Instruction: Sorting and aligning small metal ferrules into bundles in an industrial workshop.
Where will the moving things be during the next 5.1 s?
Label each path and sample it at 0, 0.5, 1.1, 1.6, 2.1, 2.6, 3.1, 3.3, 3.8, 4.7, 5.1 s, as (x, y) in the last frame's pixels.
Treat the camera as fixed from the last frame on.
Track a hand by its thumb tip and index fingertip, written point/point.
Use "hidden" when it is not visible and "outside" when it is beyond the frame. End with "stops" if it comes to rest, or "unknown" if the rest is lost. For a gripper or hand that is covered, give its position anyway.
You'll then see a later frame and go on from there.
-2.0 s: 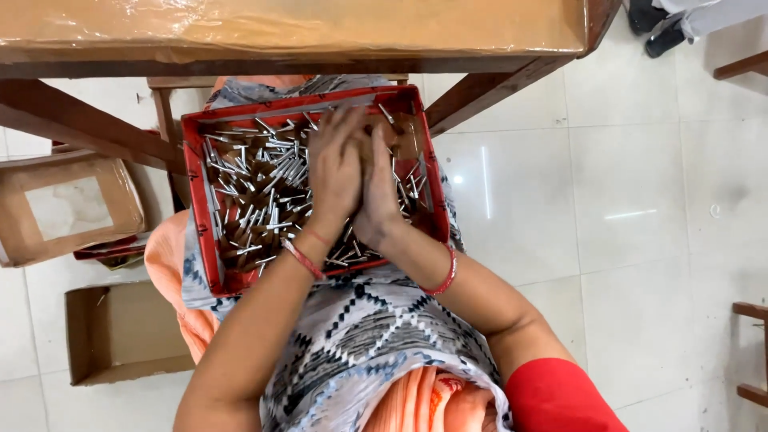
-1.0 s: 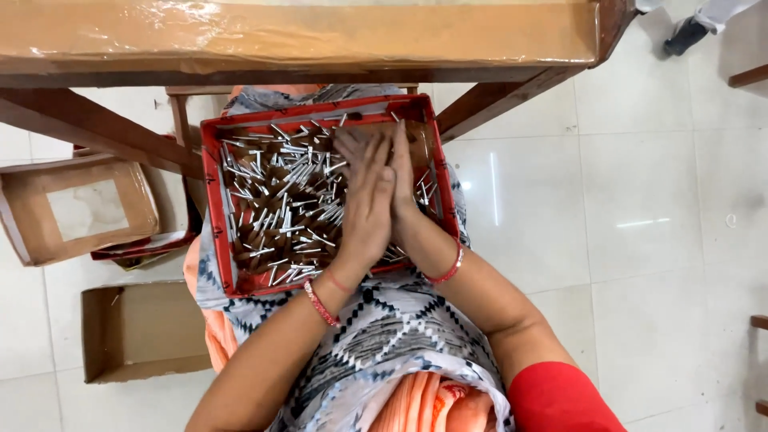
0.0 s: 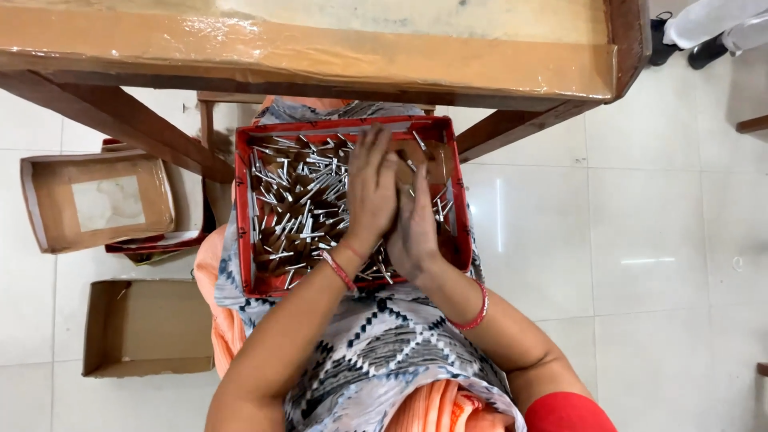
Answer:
bundle of metal-ferrule brush heads: (400, 204) (390, 216) (374, 237) (377, 243) hidden hidden hidden hidden hidden hidden hidden
left hand: (391, 155)/(386, 131) (395, 188)/(412, 150) (352, 227)/(365, 149) (376, 162)/(384, 129) (356, 242)/(369, 220) (353, 234)/(350, 209) (351, 229)/(351, 210) (357, 231)/(357, 215) (339, 244)/(342, 230) (345, 247)/(348, 234) (320, 216)/(306, 182)
right hand: (427, 165)/(378, 158) (415, 172)/(379, 155) (437, 231)/(370, 193) (417, 181)/(385, 166) (450, 173)/(412, 159) (403, 154)/(395, 109) outside outside outside outside outside

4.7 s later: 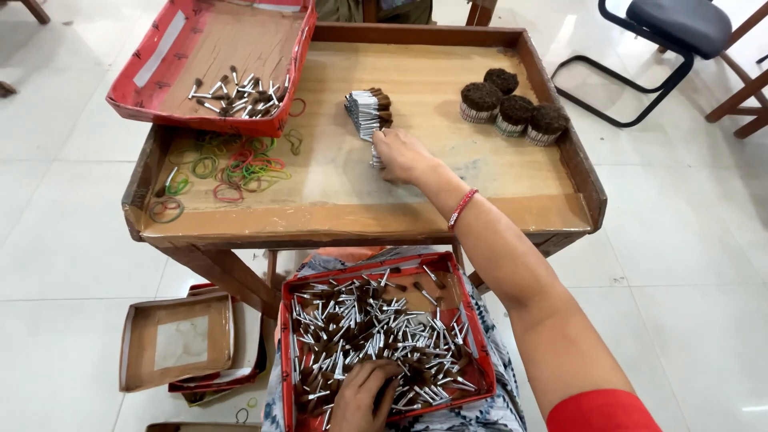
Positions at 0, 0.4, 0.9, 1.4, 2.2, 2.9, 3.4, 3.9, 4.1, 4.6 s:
bundle of metal-ferrule brush heads: (379, 151) (419, 161) (394, 339) (381, 318) (398, 334) hidden hidden hidden (406, 328) (413, 322)
left hand: (394, 383)/(396, 370) (375, 351)/(364, 323) (402, 362)/(414, 304) (339, 291)/(359, 272) (401, 287)/(404, 268) (402, 300)/(403, 277) (410, 304)/(410, 279) (410, 305)/(405, 283) (406, 291)/(405, 269) (412, 285)/(407, 265)
right hand: (383, 170)/(381, 145) (406, 162)/(399, 156) (378, 326)/(369, 314) (395, 294)/(374, 285) (399, 296)/(372, 292) (406, 292)/(390, 274) (415, 297)/(397, 279) (411, 296)/(379, 288) (408, 294)/(383, 292) (416, 296)/(394, 288)

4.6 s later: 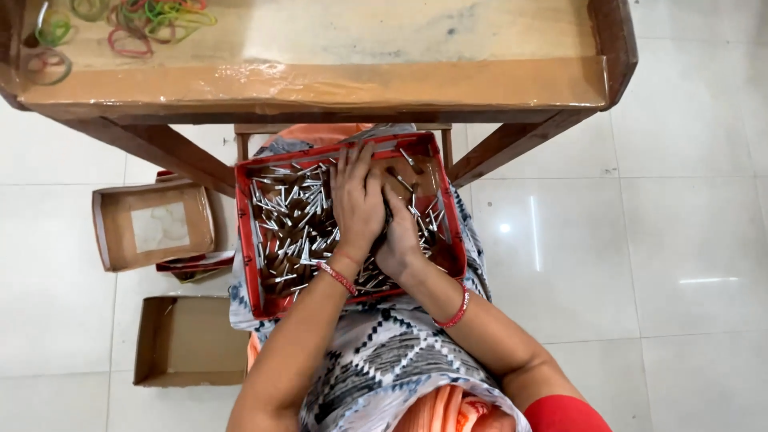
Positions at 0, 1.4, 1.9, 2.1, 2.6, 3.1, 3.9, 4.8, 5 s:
left hand: (384, 176)/(380, 152) (399, 180)/(393, 156) (389, 173)/(383, 147) (388, 173)/(381, 151) (382, 177)/(378, 154) (395, 178)/(391, 156) (398, 182)/(391, 157) (365, 231)/(361, 222) (360, 229)/(359, 220)
right hand: (390, 188)/(367, 178) (405, 172)/(376, 164) (395, 176)/(363, 173) (398, 180)/(373, 171) (389, 180)/(359, 173) (407, 176)/(378, 156) (410, 177)/(378, 159) (400, 181)/(382, 175) (408, 177)/(385, 180)

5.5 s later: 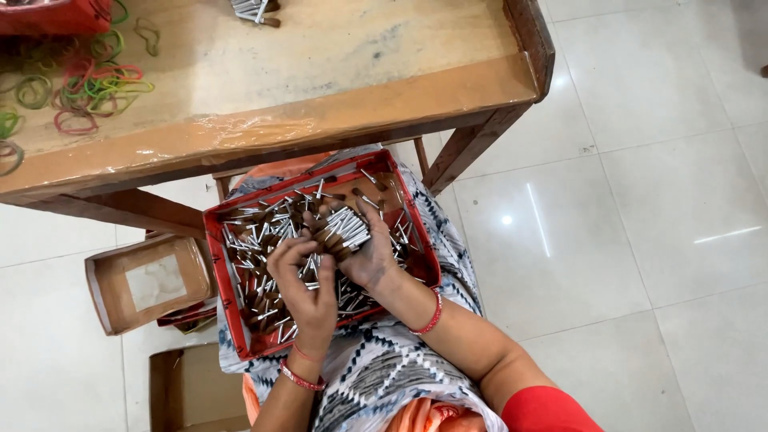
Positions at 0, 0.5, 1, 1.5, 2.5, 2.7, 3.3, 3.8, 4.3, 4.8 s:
left hand: (325, 257)/(311, 242) (326, 246)/(320, 238) (332, 259)/(326, 254) (280, 241)/(282, 217) (327, 206)/(328, 184) (351, 209)/(347, 180) (337, 193)/(334, 168) (343, 194)/(339, 170) (352, 204)/(348, 179) (360, 209)/(352, 181)
right hand: (360, 197)/(335, 204) (359, 200)/(329, 201) (363, 194)/(330, 199) (352, 205)/(327, 214) (347, 216)/(319, 212) (357, 204)/(336, 187) (350, 202)/(329, 203) (361, 205)/(338, 199) (366, 202)/(340, 192) (371, 198)/(346, 188)

